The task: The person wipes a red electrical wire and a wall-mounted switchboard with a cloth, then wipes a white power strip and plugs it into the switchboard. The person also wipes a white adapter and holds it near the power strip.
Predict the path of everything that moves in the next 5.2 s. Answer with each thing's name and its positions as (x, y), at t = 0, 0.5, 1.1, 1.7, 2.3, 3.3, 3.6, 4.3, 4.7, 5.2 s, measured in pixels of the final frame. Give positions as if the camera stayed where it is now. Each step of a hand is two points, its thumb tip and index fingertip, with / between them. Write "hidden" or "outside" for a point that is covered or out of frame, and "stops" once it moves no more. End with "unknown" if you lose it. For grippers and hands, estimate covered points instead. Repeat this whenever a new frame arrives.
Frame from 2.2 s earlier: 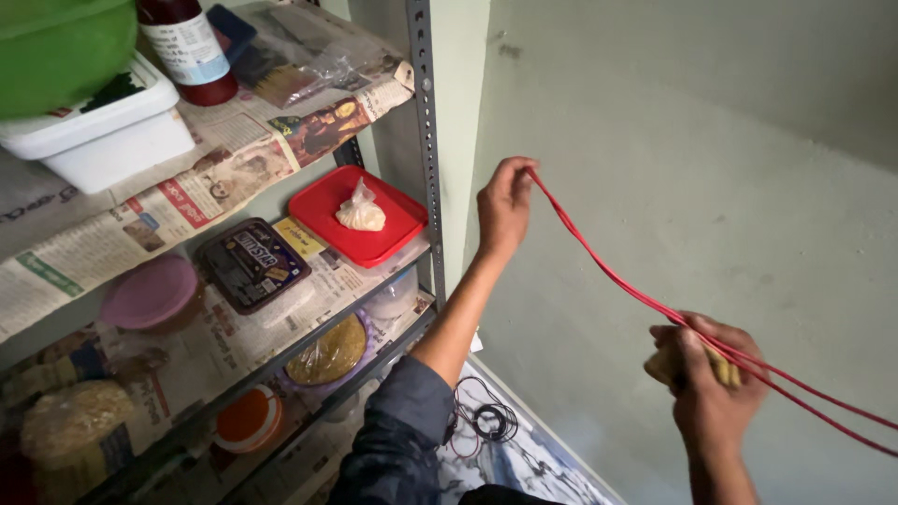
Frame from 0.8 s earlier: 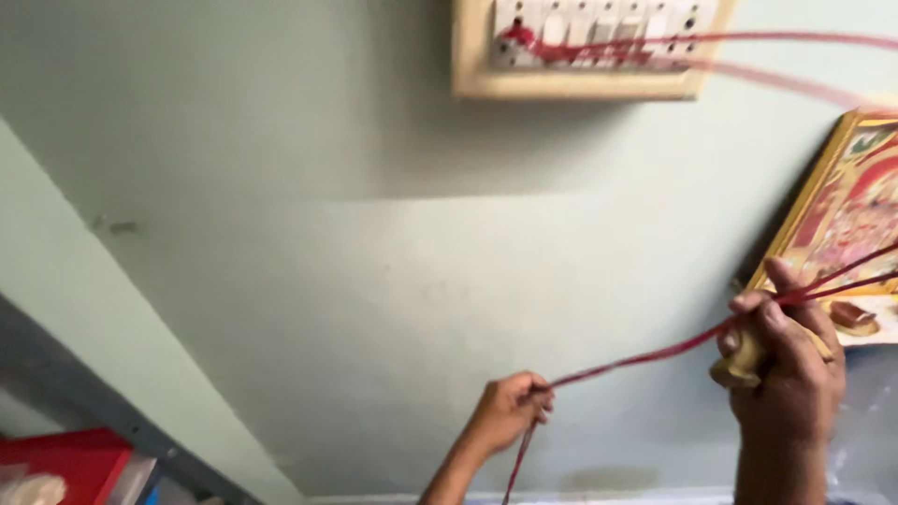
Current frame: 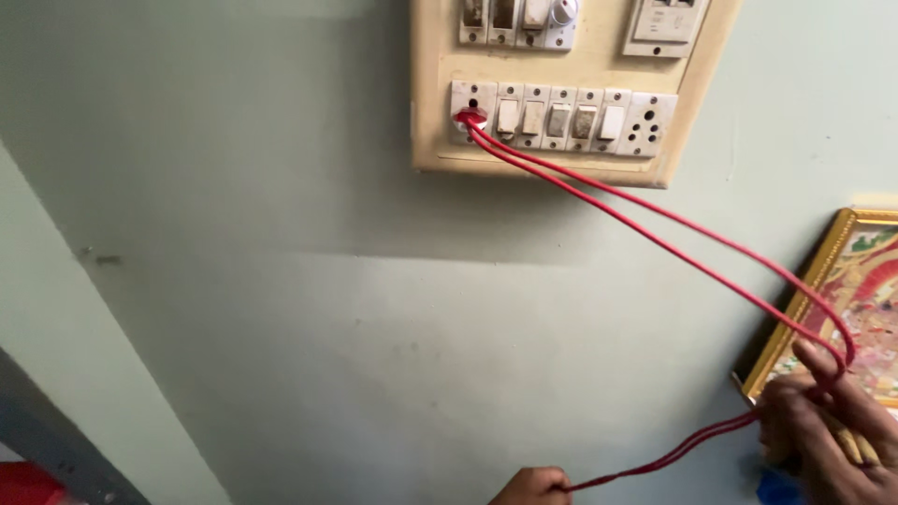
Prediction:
red electrical wire: (758, 302) (782, 280) outside outside outside (876, 226) (890, 126) outside outside outside
yellow cloth: (842, 442) (787, 395) (885, 299) outside outside outside outside outside outside outside
left hand: (568, 497)/(569, 504) (581, 487)/(579, 488) (583, 147)/(633, 89) (580, 116)/(589, 101) (457, 129)/(464, 119) outside/(890, 50) outside outside outside (806, 26)/(792, 39)
right hand: (793, 396)/(805, 348) (818, 348)/(808, 316) outside/(887, 201) outside outside/(890, 134) outside (835, 184)/(799, 161) outside outside outside

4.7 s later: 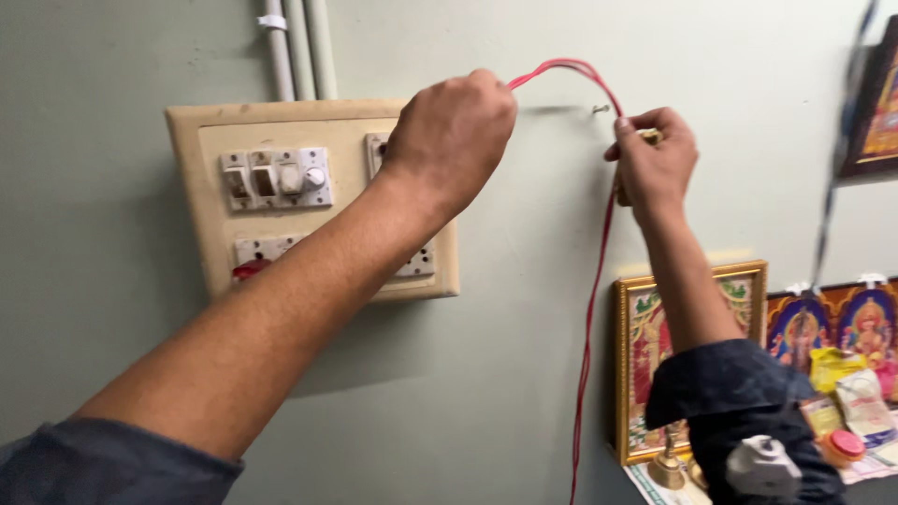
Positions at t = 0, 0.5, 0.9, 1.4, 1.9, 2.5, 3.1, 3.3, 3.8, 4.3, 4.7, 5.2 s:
red electrical wire: (612, 203) (604, 148) (602, 147) (577, 225) (585, 203) (594, 173) (604, 207) (601, 239) (575, 333) (578, 417) (580, 410) (551, 396)
yellow cloth: (647, 137) (611, 190) (597, 221) (584, 278) (585, 307) (597, 290) (597, 333) (600, 370) (593, 396) outside outside outside
left hand: (483, 108)/(480, 120) (490, 195)/(487, 203) (500, 228)/(496, 218) (432, 236)/(423, 228) (358, 259)/(368, 232) (328, 247)/(349, 233) (384, 311)/(389, 296) (483, 388)/(481, 370) (576, 436)/(575, 426) (576, 464)/(575, 457) (577, 462)/(572, 459) (557, 446)/(553, 453)
right hand: (621, 120)/(627, 129) (605, 174)/(616, 171) (595, 210)/(618, 159) (575, 259)/(590, 225) (576, 288)/(588, 254) (578, 279)/(596, 273) (577, 321)/(589, 308) (574, 349)/(573, 345) (570, 388)/(570, 374) outside outside outside

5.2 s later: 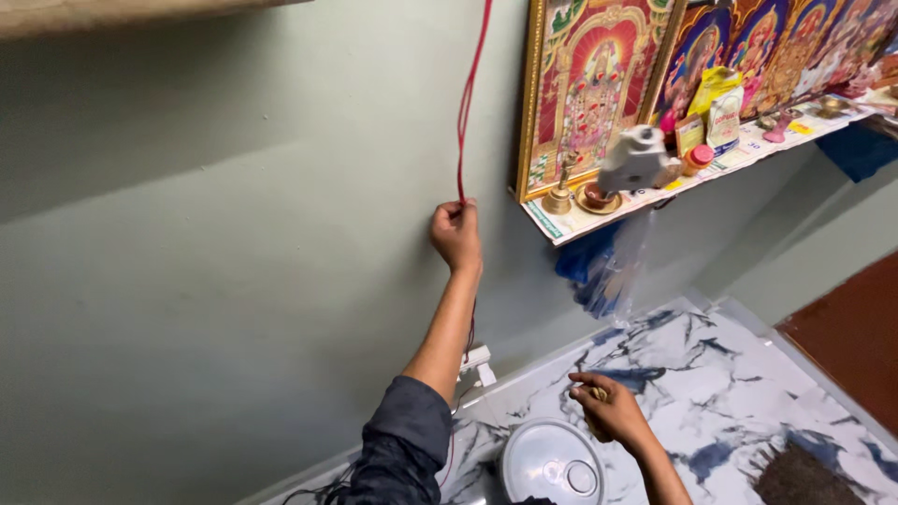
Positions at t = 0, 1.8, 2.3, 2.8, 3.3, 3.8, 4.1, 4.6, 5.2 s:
red electrical wire: (462, 147) (517, 48) (517, 43) (519, 48) (501, 21) (501, 100) (496, 133) (494, 174) (458, 182)
yellow cloth: (599, 394) hidden hidden hidden (613, 374) (512, 305) (498, 326) (514, 359) hidden
white power strip: (476, 358) hidden (487, 362) (493, 360) (519, 344) (507, 345) (500, 359) (499, 377) (519, 375)
left hand: (469, 198)/(465, 205) (502, 220)/(504, 231) (506, 222)/(504, 228) (511, 224)/(509, 236) (502, 238)/(494, 243) (509, 253)/(506, 248) (502, 273)/(494, 264) (498, 283)/(501, 286) (478, 285)/(485, 287)

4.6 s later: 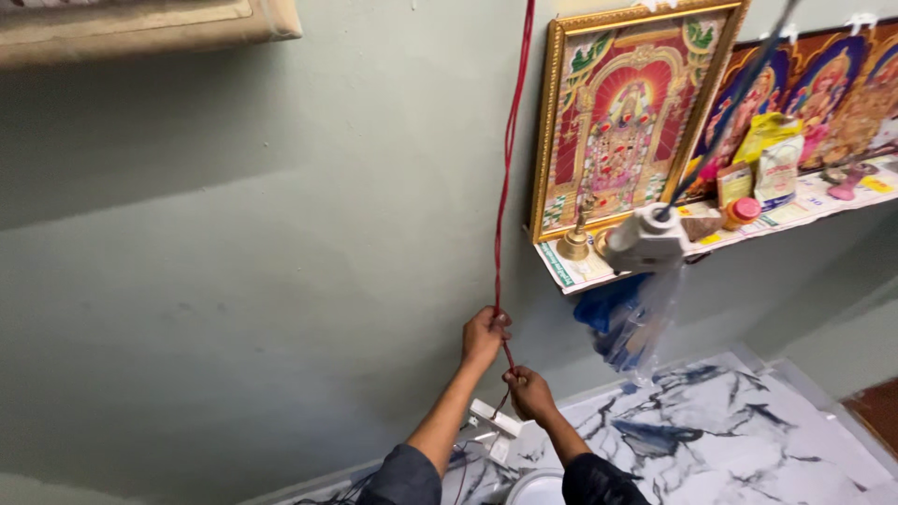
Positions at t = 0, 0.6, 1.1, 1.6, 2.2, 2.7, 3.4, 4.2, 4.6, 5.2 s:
red electrical wire: (502, 203) (461, 210) (487, 229) (491, 230) (508, 247) (510, 245) (512, 244) (447, 293) stops
yellow cloth: (515, 400) hidden hidden hidden (510, 325) (512, 342) (520, 369) (416, 420) (379, 392) (359, 189)
white power strip: (495, 418) (516, 420) (484, 391) (476, 428) (499, 405) (503, 408) (501, 422) (466, 449) (443, 467) (443, 467)
left hand: (506, 316)/(509, 319) (482, 316)/(490, 319) (487, 324)/(491, 321) (442, 390)/(438, 380) outside/(409, 499) (429, 500)/(427, 492) (451, 484)/(449, 474) (401, 419)/(403, 400) (366, 377)/(371, 360) outside
right hand: (502, 372)/(504, 377) (523, 375)/(525, 373) (488, 340)/(492, 334) (481, 334)/(483, 331) (503, 312)/(509, 316) (504, 318)/(505, 326) (504, 344)/(504, 339) (417, 417)/(416, 397) (389, 374)/(380, 363) (350, 196)/(346, 148)

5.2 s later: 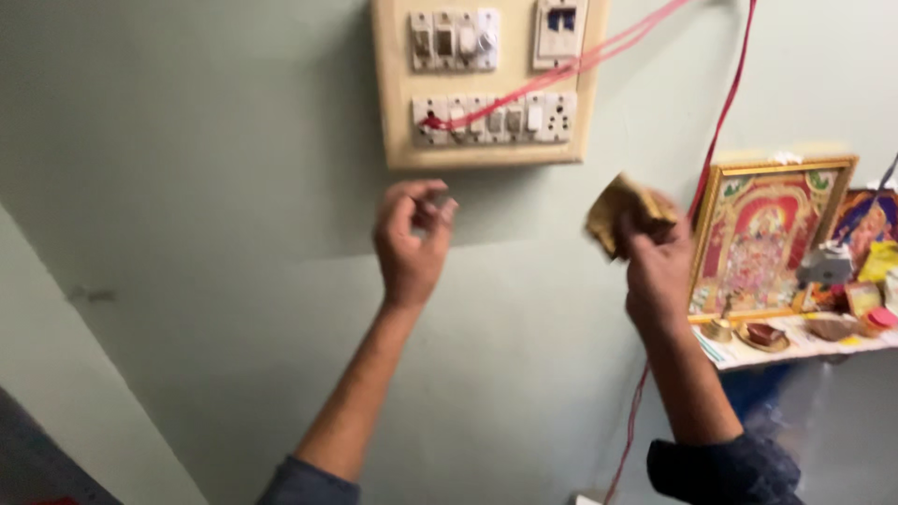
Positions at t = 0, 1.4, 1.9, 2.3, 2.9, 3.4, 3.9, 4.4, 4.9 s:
red electrical wire: (710, 154) outside outside outside outside (767, 66) (746, 72) outside (781, 2)
yellow cloth: (622, 215) outside outside outside outside outside outside (746, 94) (702, 196)
left hand: (456, 209)/(447, 196) (466, 97)/(451, 86) (550, 18)/(538, 30) (558, 17)/(543, 22) (771, 6)/outside outside outside (782, 26)/outside (775, 66)/outside
right hand: (618, 217)/(618, 195) outside outside outside outside outside outside (750, 97)/(745, 68) (703, 208)/(707, 177)

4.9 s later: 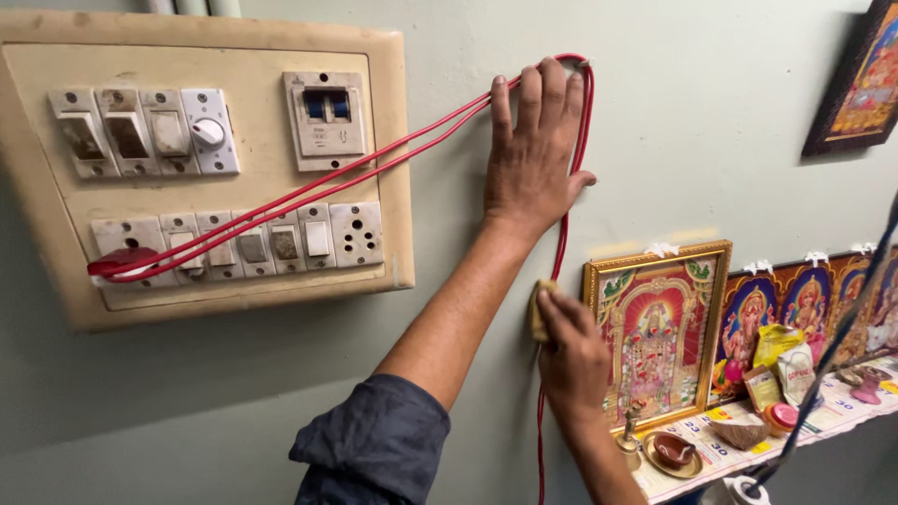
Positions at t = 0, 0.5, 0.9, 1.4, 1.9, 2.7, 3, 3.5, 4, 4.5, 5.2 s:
red electrical wire: (585, 112) (572, 111) (571, 115) (569, 131) (548, 212) (524, 228) (515, 245) (530, 237) (535, 284) (517, 392) (518, 423)
yellow cloth: (542, 311) (522, 401) (555, 305) (514, 428) (506, 454) (507, 485) outside (517, 454) outside outside outside
left hand: (586, 176)/(570, 69) (567, 245)/(576, 167) (563, 265)/(576, 171) (559, 267)/(567, 201) (529, 385)/(544, 298) (527, 387)/(535, 302) (526, 391)/(532, 309) (529, 388)/(537, 318) (524, 403)/(540, 317) (520, 398)/(541, 311) (521, 396)/(542, 308)
right hand: (546, 324)/(542, 291) (535, 418)/(521, 381) (570, 327)/(555, 295) (526, 437)/(516, 410) (515, 468)/(506, 443) (514, 493)/(502, 465) outside (524, 465)/(511, 439) outside outside outside

